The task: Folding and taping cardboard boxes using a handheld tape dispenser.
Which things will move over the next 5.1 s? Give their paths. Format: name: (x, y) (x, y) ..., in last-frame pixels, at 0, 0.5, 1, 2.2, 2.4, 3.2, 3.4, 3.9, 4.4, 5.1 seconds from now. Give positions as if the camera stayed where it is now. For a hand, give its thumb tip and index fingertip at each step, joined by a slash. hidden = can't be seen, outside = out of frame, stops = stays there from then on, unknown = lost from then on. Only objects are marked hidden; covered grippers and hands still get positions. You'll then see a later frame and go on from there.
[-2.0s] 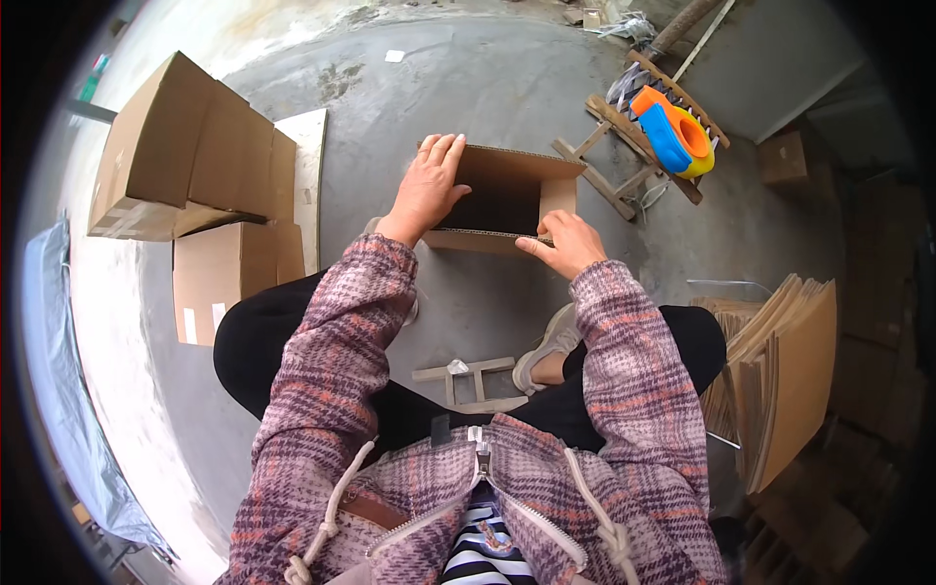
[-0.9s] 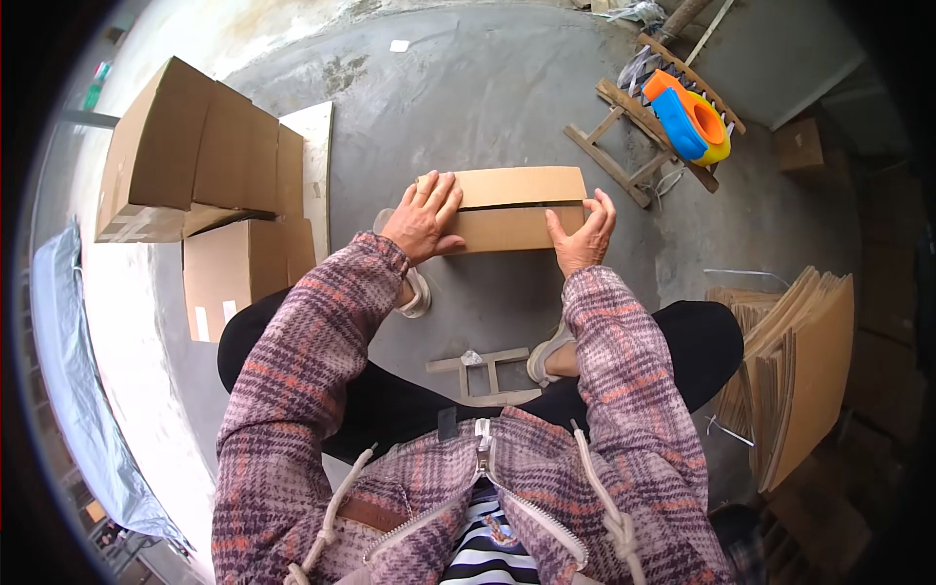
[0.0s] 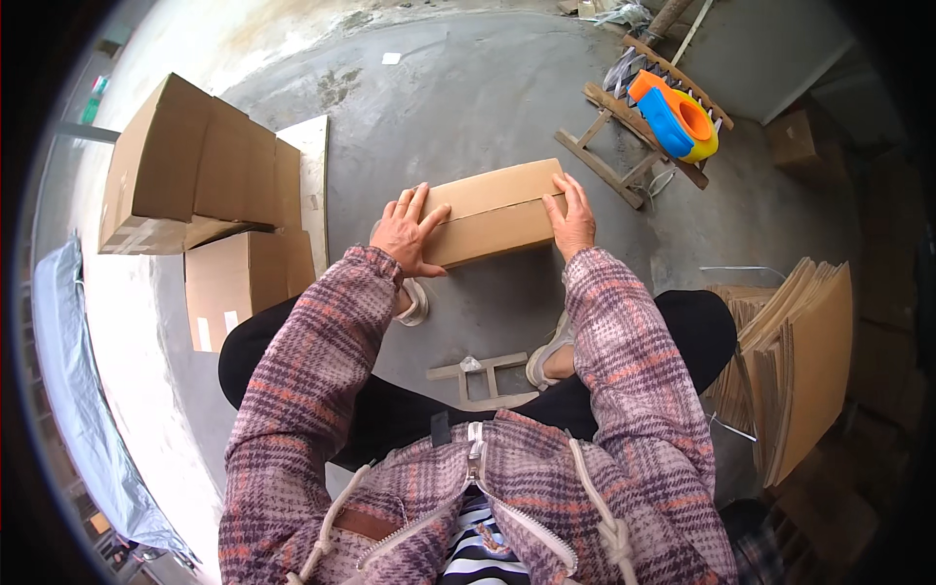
small brown cardboard box: (491, 214) (486, 224) (504, 234) (493, 232) (491, 233) (493, 239) (496, 236) (499, 244) (498, 249) (498, 252)
blue and orange tape dispenser: (673, 117) (673, 117) (673, 117) (673, 117) (673, 117) (666, 115) (654, 89) (490, 165) (483, 165) (482, 167)
left hand: (436, 270)/(447, 203) (458, 310)/(454, 244) (502, 324)/(486, 268) (521, 321)/(515, 268) (518, 324)/(508, 270) (516, 330)/(505, 273) (519, 327)/(510, 269) (523, 328)/(513, 271) (534, 268)/(484, 210) (537, 271)/(494, 218)
right hand: (546, 197)/(557, 176) (532, 177)/(534, 160) (516, 177)/(519, 152) (497, 162)/(503, 146) (495, 163)/(499, 149) (658, 126)/(685, 121) (658, 92)/(667, 103) (502, 164)/(511, 170) (489, 160)/(501, 168) (485, 166)/(502, 179)

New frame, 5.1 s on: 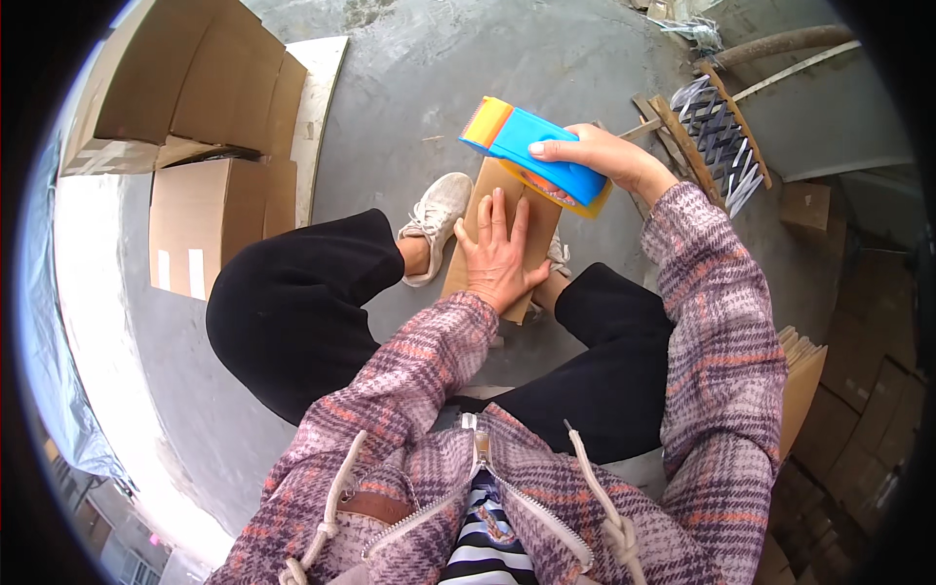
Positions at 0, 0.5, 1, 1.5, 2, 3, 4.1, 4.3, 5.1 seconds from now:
blue and orange tape dispenser: (537, 155) (528, 157) (537, 158) (548, 163) (550, 163) (554, 167) (580, 173) (570, 175) (535, 165)
left hand: (544, 266)/(516, 201) (427, 141)/(439, 142) (466, 116)/(480, 130) (478, 123)/(490, 136) (494, 132)/(501, 146) (456, 121)/(457, 134) (467, 156)/(480, 167) (467, 165)/(477, 176) (437, 155)/(446, 165)
right hand: (536, 153)/(541, 165) (526, 155)/(535, 163) (547, 161)/(549, 167) (565, 171)/(562, 164) (567, 172)/(565, 166) (569, 170)/(573, 175) (610, 172)/(594, 181) (593, 174)/(585, 178) (535, 158)/(551, 176)

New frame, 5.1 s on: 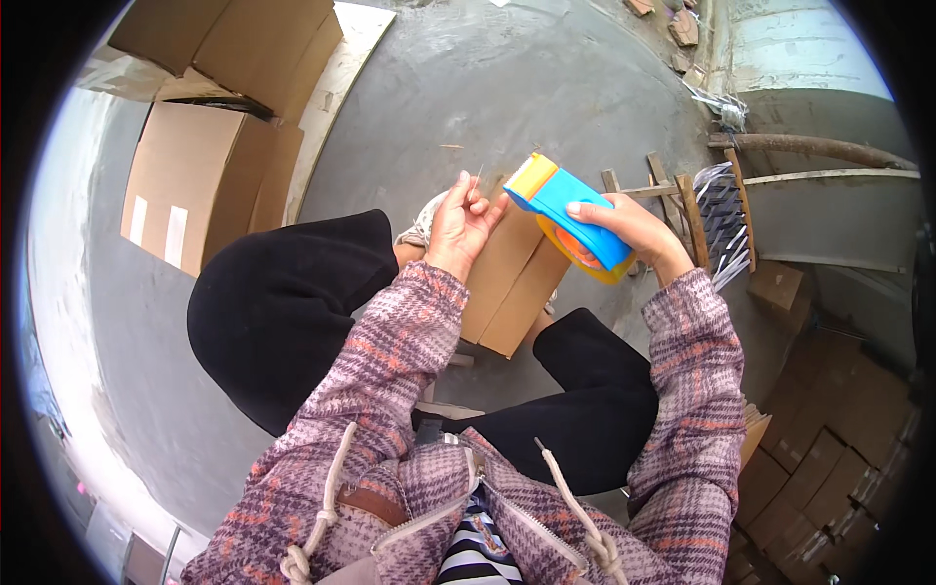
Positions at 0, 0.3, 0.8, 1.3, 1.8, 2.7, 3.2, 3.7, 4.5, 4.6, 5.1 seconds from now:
blue and orange tape dispenser: (570, 216) (571, 221) (586, 236) (587, 239) (585, 232) (585, 238) stops
left hand: (465, 171)/(470, 183) (464, 152)/(458, 162) (506, 184)/(504, 191) (516, 190)/(507, 196) (494, 226)/(494, 216) (533, 300)/(541, 253) (535, 299)/(539, 249) (532, 298)/(539, 255) (504, 329)/(534, 315) stops
right hand: (572, 209)/(572, 224) (574, 219)/(577, 227) (595, 237)/(594, 243) (595, 240)/(597, 246) (589, 233)/(595, 240) (579, 231)/(591, 236) (568, 229)/(596, 229) (574, 231)/(597, 233) stops

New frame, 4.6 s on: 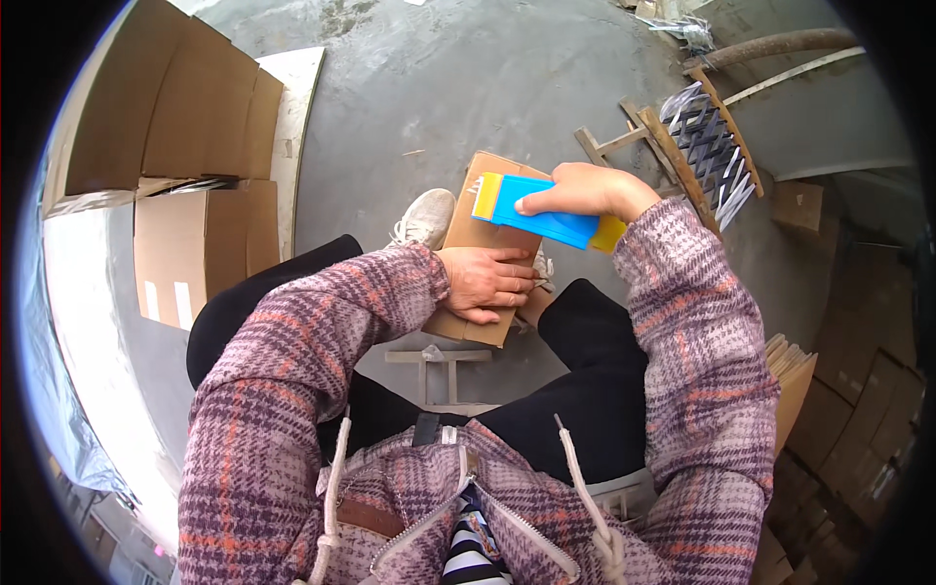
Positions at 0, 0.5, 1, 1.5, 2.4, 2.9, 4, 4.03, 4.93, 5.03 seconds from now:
small brown cardboard box: (490, 250) (496, 250) (494, 247) (489, 245) (499, 250) (504, 250) (527, 246) (527, 246) (509, 245) (509, 243)
blue and orange tape dispenser: (546, 212) (551, 211) (626, 247) (588, 249) (584, 256) (592, 264) (616, 291) (614, 290) (604, 246) (601, 244)
left hand: (497, 319)/(526, 299) (499, 316)/(527, 300) (496, 316)/(523, 301) (490, 307)/(520, 292) (512, 276)/(539, 242) (543, 249)/(551, 227) (585, 252)/(580, 253) (581, 251)/(576, 250) (519, 195)/(510, 196) (520, 194)/(512, 196)
right hand: (522, 213)/(558, 203) (528, 213)/(563, 205) (616, 245)/(632, 250) (579, 248)/(603, 244) (583, 257)/(593, 262) (596, 262)/(600, 267) (636, 308)/(620, 293) (635, 307)/(620, 292) (612, 250)/(618, 250) (608, 248)/(614, 249)

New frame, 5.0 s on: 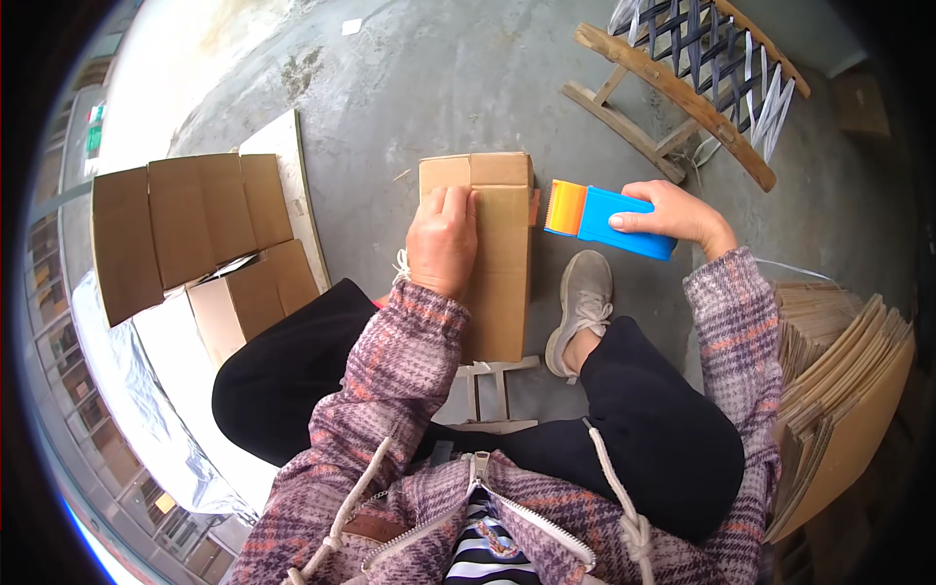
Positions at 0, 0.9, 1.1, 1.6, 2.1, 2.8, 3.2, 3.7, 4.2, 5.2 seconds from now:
blue and orange tape dispenser: (611, 219) (594, 218) (606, 226) (589, 213) (568, 214) (659, 266) (693, 271) (679, 271) (534, 308) (516, 312)
left hand: (475, 196)/(467, 201) (521, 246)/(531, 192) (521, 248)/(526, 191) (520, 247)/(532, 208) (528, 240)/(532, 212) (556, 247)/(536, 230) (555, 246)/(535, 221) (489, 349)/(459, 267) (499, 335)/(495, 279) (458, 308)/(431, 266)
right hand: (616, 224)/(635, 220) (596, 221)/(607, 220) (612, 229)/(617, 229) (573, 216)/(602, 210) (545, 210)/(565, 193) (669, 248)/(659, 268) (711, 254)/(695, 270) (711, 235)/(692, 252) (501, 306)/(560, 282) (504, 324)/(540, 286)

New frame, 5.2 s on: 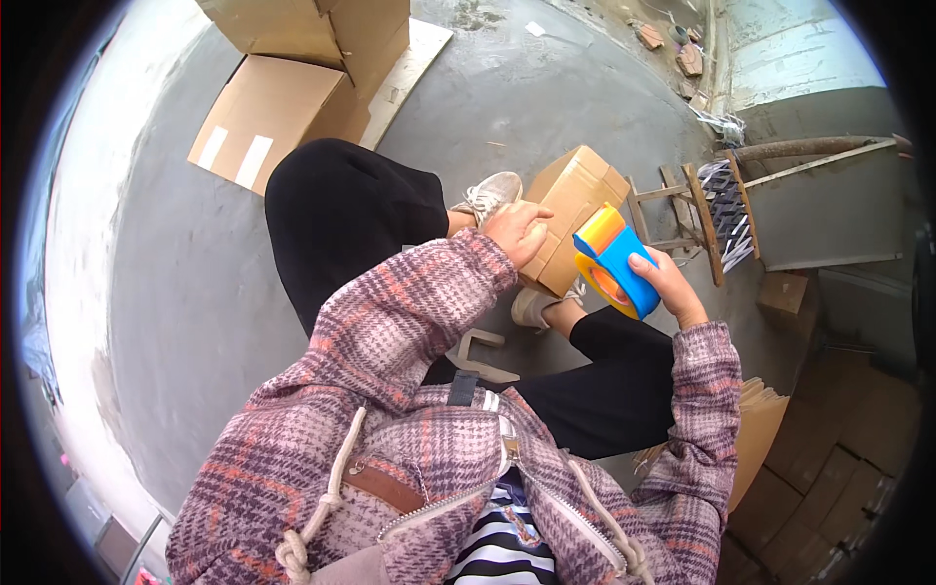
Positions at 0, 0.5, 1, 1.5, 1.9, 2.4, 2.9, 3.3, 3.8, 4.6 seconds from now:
blue and orange tape dispenser: (616, 262) (595, 269) (611, 272) (594, 267) (591, 269) (594, 269) (592, 270) (592, 270) (590, 267) (602, 274)
left hand: (550, 246)/(552, 209) (554, 230)/(551, 243) (503, 190)/(499, 196) (501, 198)/(499, 204) (506, 208)/(505, 215) (521, 225)/(518, 229) (502, 230)/(498, 232) (528, 244)/(521, 226) (539, 223)/(523, 215) (532, 221)/(519, 212)
right hand: (633, 256)/(620, 259) (608, 274)/(603, 264) (620, 270)/(615, 270) (595, 258)/(601, 272) (591, 259)/(605, 275) (595, 260)/(609, 276) (593, 261)/(610, 276) (591, 258)/(607, 274) (587, 258)/(605, 273) (600, 267)/(615, 279)

